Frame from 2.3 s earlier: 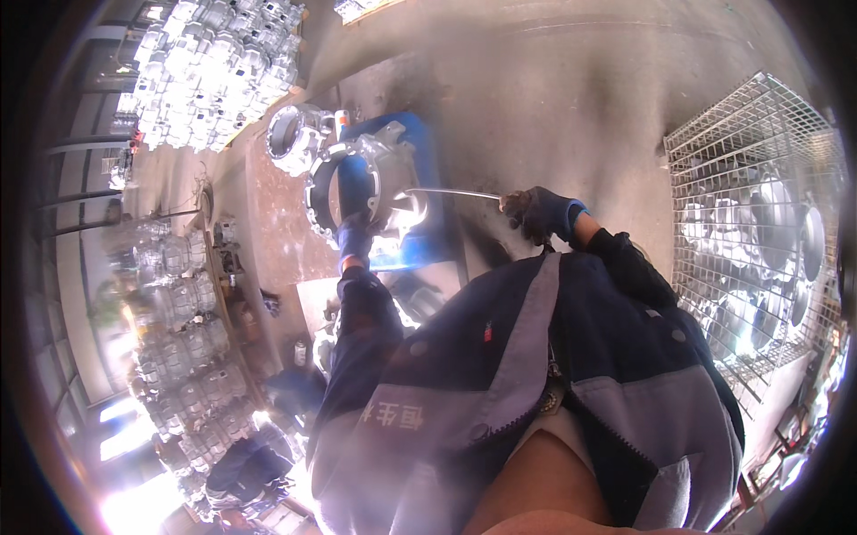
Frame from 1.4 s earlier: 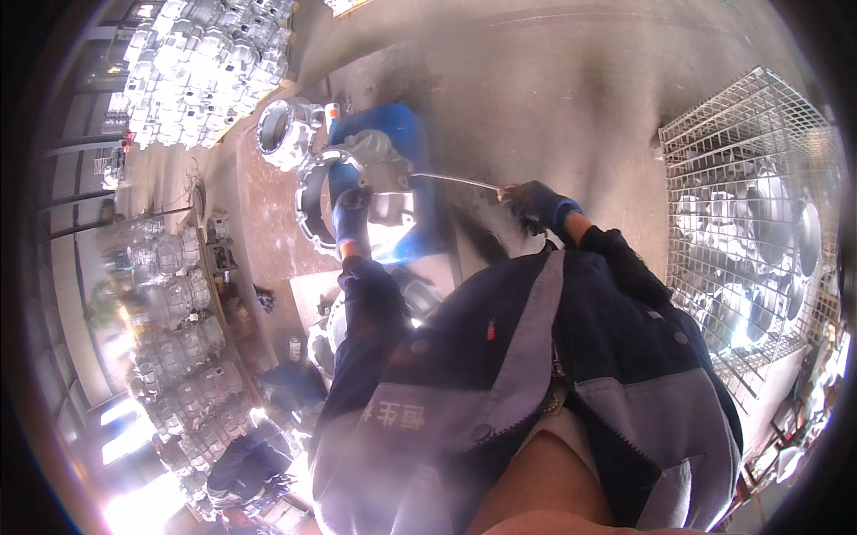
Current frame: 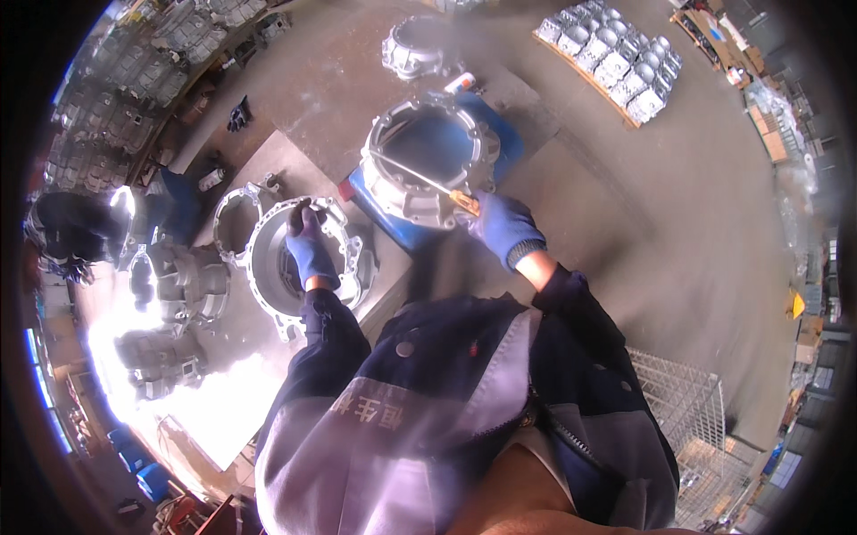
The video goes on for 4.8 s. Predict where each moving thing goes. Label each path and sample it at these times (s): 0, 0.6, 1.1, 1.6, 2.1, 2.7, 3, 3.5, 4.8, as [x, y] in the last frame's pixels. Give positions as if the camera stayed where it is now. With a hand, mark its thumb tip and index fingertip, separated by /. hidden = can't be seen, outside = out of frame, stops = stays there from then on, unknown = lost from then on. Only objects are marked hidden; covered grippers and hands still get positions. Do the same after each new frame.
long metal file with orange handle: [439, 189] [547, 201] [569, 248] [490, 223] [488, 201] [499, 164] [475, 202] [509, 203] [515, 244]
round cast aluminum housing: [428, 160] [421, 164] [473, 156] [412, 151] [452, 148] [462, 159] [461, 158] [470, 163] [461, 161]
left hand: [309, 211]/[311, 203] [445, 113]/[450, 112] [431, 105]/[456, 102] [356, 104]/[366, 106] [438, 98]/[437, 60] [441, 113]/[429, 72] [439, 113]/[425, 78] [444, 112]/[433, 79] [427, 89]/[431, 69]
right hand: [458, 211]/[475, 205] [557, 252]/[554, 237] [570, 287]/[569, 268] [500, 235]/[497, 243] [500, 224]/[489, 213] [501, 181]/[499, 170] [486, 224]/[482, 215] [519, 221]/[509, 221] [523, 283]/[520, 265]

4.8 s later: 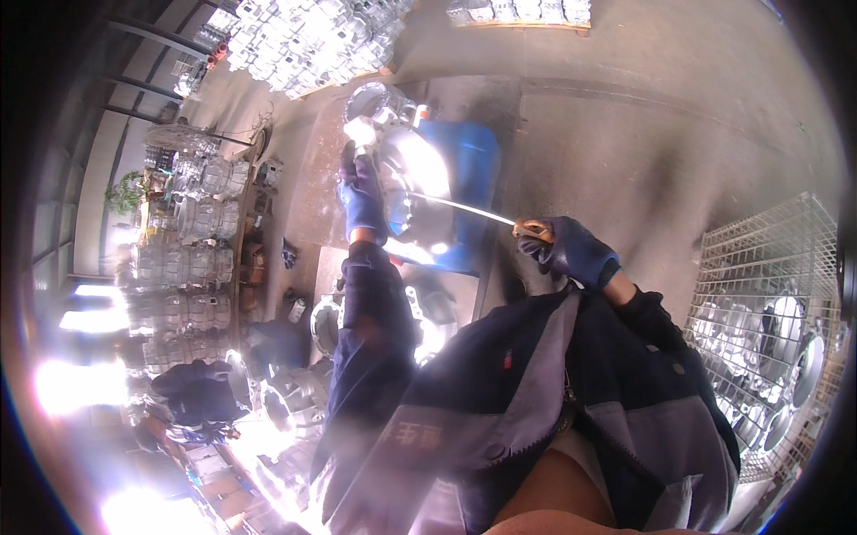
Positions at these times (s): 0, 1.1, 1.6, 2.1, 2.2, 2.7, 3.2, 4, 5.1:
long metal file with orange handle: [495, 217] [482, 180] [487, 157] [474, 164] [478, 161] [483, 142] [469, 140] [474, 138] [493, 151]
left hand: [360, 159]/[356, 143] [363, 152]/[359, 141] [365, 153]/[358, 144] [364, 153]/[355, 143] [370, 153]/[357, 144] [386, 158]/[364, 146] [385, 159]/[364, 145] [382, 160]/[360, 147] [379, 162]/[358, 144]
right hand: [522, 243]/[517, 230] [495, 204]/[489, 202] [503, 172]/[493, 175] [492, 180]/[497, 192] [494, 173]/[495, 184] [500, 166]/[497, 165] [480, 145]/[482, 160] [478, 145]/[478, 151] [501, 168]/[499, 165]

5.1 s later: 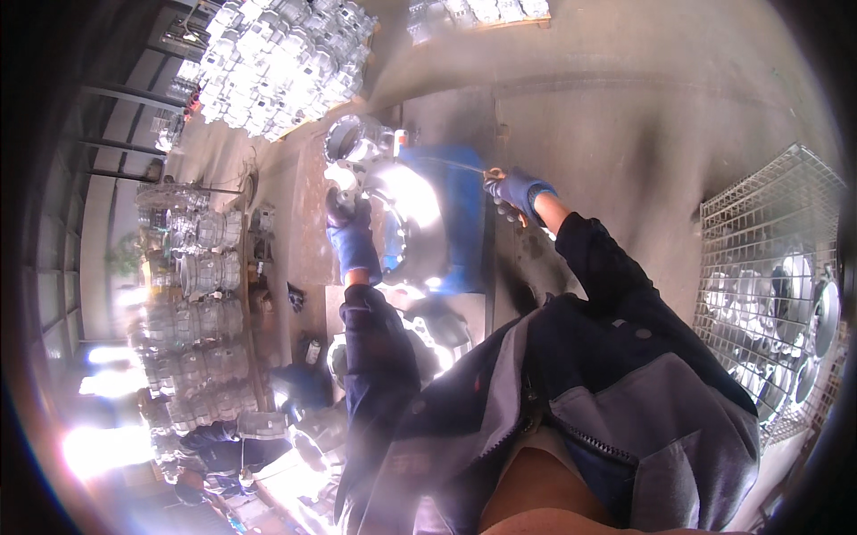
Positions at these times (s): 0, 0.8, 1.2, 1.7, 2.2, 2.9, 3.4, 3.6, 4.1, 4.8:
long metal file with orange handle: [475, 170] [477, 185] [474, 187] [476, 189] [515, 245] [506, 260] [493, 235] [484, 240] [480, 235] [470, 196]
left hand: [364, 203]/[340, 188] [363, 204]/[338, 191] [362, 204]/[337, 193] [363, 203]/[338, 191] [362, 203]/[333, 188] [363, 201]/[340, 187] [333, 198]/[336, 187] [335, 198]/[337, 185] [337, 196]/[338, 185] [344, 196]/[339, 186]
right hand: [485, 186]/[484, 183] [490, 200]/[487, 196] [482, 200]/[483, 207] [488, 197]/[482, 205] [529, 255]/[529, 258] [546, 277]/[533, 272] [519, 256]/[511, 248] [518, 258]/[509, 249] [515, 256]/[504, 241] [493, 213]/[488, 208]

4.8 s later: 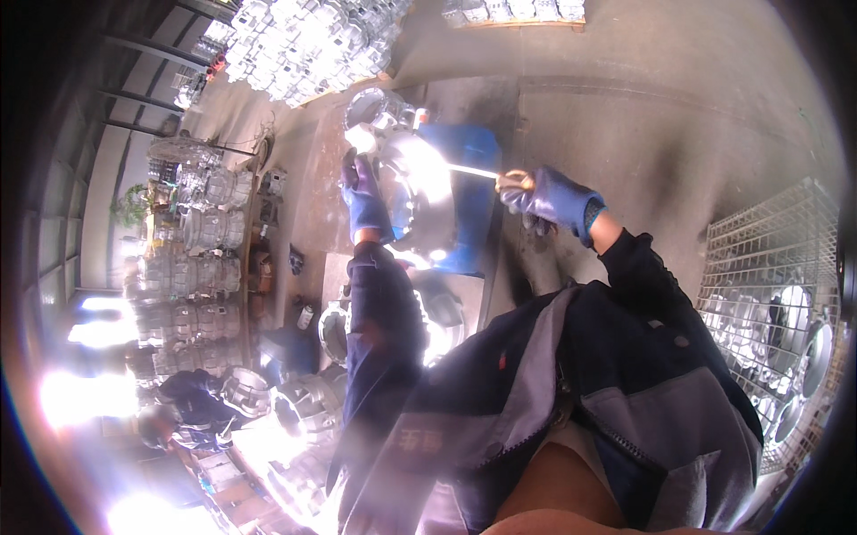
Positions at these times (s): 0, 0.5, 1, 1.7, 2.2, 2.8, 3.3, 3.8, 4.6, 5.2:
long metal file with orange handle: [485, 173] [477, 169] [484, 160] [485, 138] [475, 143] [475, 141] [482, 152] [500, 159] [520, 220] [507, 195]
left hand: [360, 158]/[357, 148] [366, 161]/[356, 150] [367, 161]/[357, 150] [381, 169]/[359, 152] [380, 166]/[358, 149] [378, 165]/[356, 151] [378, 167]/[356, 152] [377, 167]/[352, 153] [369, 163]/[347, 154] [380, 155]/[349, 150]
right hand: [505, 191]/[501, 187] [494, 186]/[490, 185] [492, 169]/[492, 184] [496, 151]/[501, 165] [488, 148]/[491, 163] [483, 150]/[485, 163] [492, 164]/[492, 169] [503, 183]/[499, 181] [538, 236]/[532, 239] [524, 203]/[528, 210]

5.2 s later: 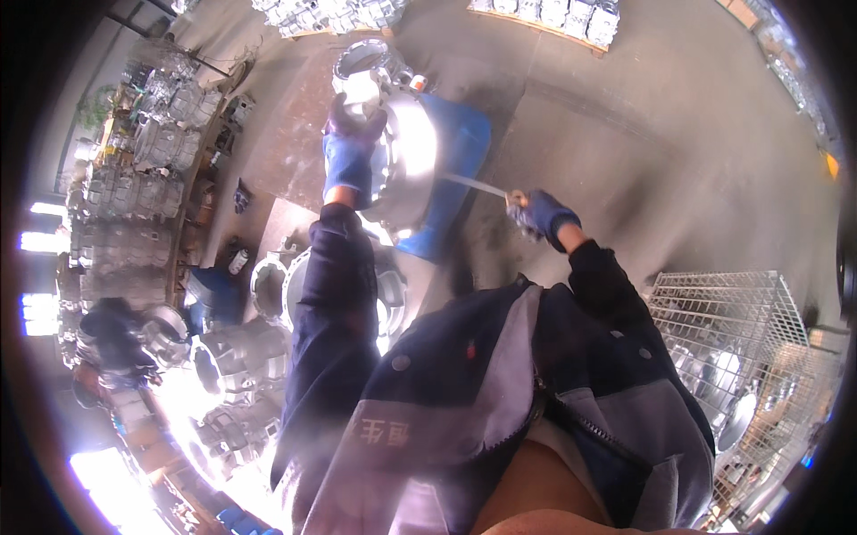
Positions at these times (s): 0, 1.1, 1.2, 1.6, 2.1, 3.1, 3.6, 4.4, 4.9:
long metal file with orange handle: [494, 191] [455, 146] [503, 134] [559, 193] [584, 159] [574, 156] [581, 143] [565, 140] [539, 179]
round cast aluminum housing: [388, 160] [401, 174] [399, 167] [393, 163] [389, 157] [353, 48] stops
left hand: [378, 111]/[345, 95] [377, 222]/[386, 217] [382, 215]/[385, 212] [402, 231]/[371, 220] [409, 213]/[403, 210] [376, 60]/[370, 59] [387, 58]/[375, 44] [385, 331]/[369, 323] [368, 338]/[365, 343]
right hand: [509, 205]/[510, 213] [477, 172]/[485, 173] [520, 170]/[529, 172] [582, 238]/[572, 228] [601, 188]/[595, 183] [586, 188]/[581, 182] [595, 177]/[586, 182] [593, 183]/[585, 175] [556, 216]/[553, 210]

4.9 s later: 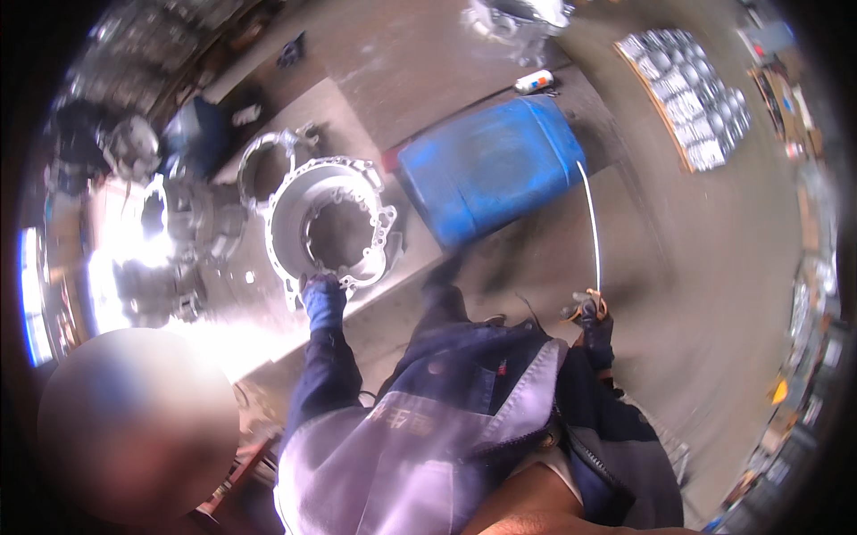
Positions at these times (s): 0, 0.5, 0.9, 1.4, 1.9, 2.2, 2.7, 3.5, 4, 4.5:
long metal file with orange handle: [596, 261] [584, 286] [593, 296] [613, 284] [550, 183] [588, 254] [588, 303] [548, 300] [553, 274] [558, 277]
round cast aluminum housing: [331, 230] [364, 115] [539, 85] [481, 154] [475, 164] [484, 178] [482, 171] [487, 158] [482, 152] [482, 151]
left hand: [339, 280]/[333, 282] [327, 125]/[335, 128] [502, 86]/[507, 84] [437, 202]/[431, 189] [428, 196]/[423, 212] [463, 209]/[454, 171] [501, 214]/[491, 190] [496, 198]/[481, 173] [493, 187]/[474, 162] [492, 187]/[475, 163]
right hand: [587, 303]/[585, 291] [568, 319]/[562, 315] [567, 329]/[573, 319] [593, 329]/[594, 318] [553, 224]/[566, 225] [589, 293]/[600, 297] [580, 342]/[576, 341] [547, 333]/[551, 322] [545, 304]/[540, 295] [546, 308]/[544, 298]

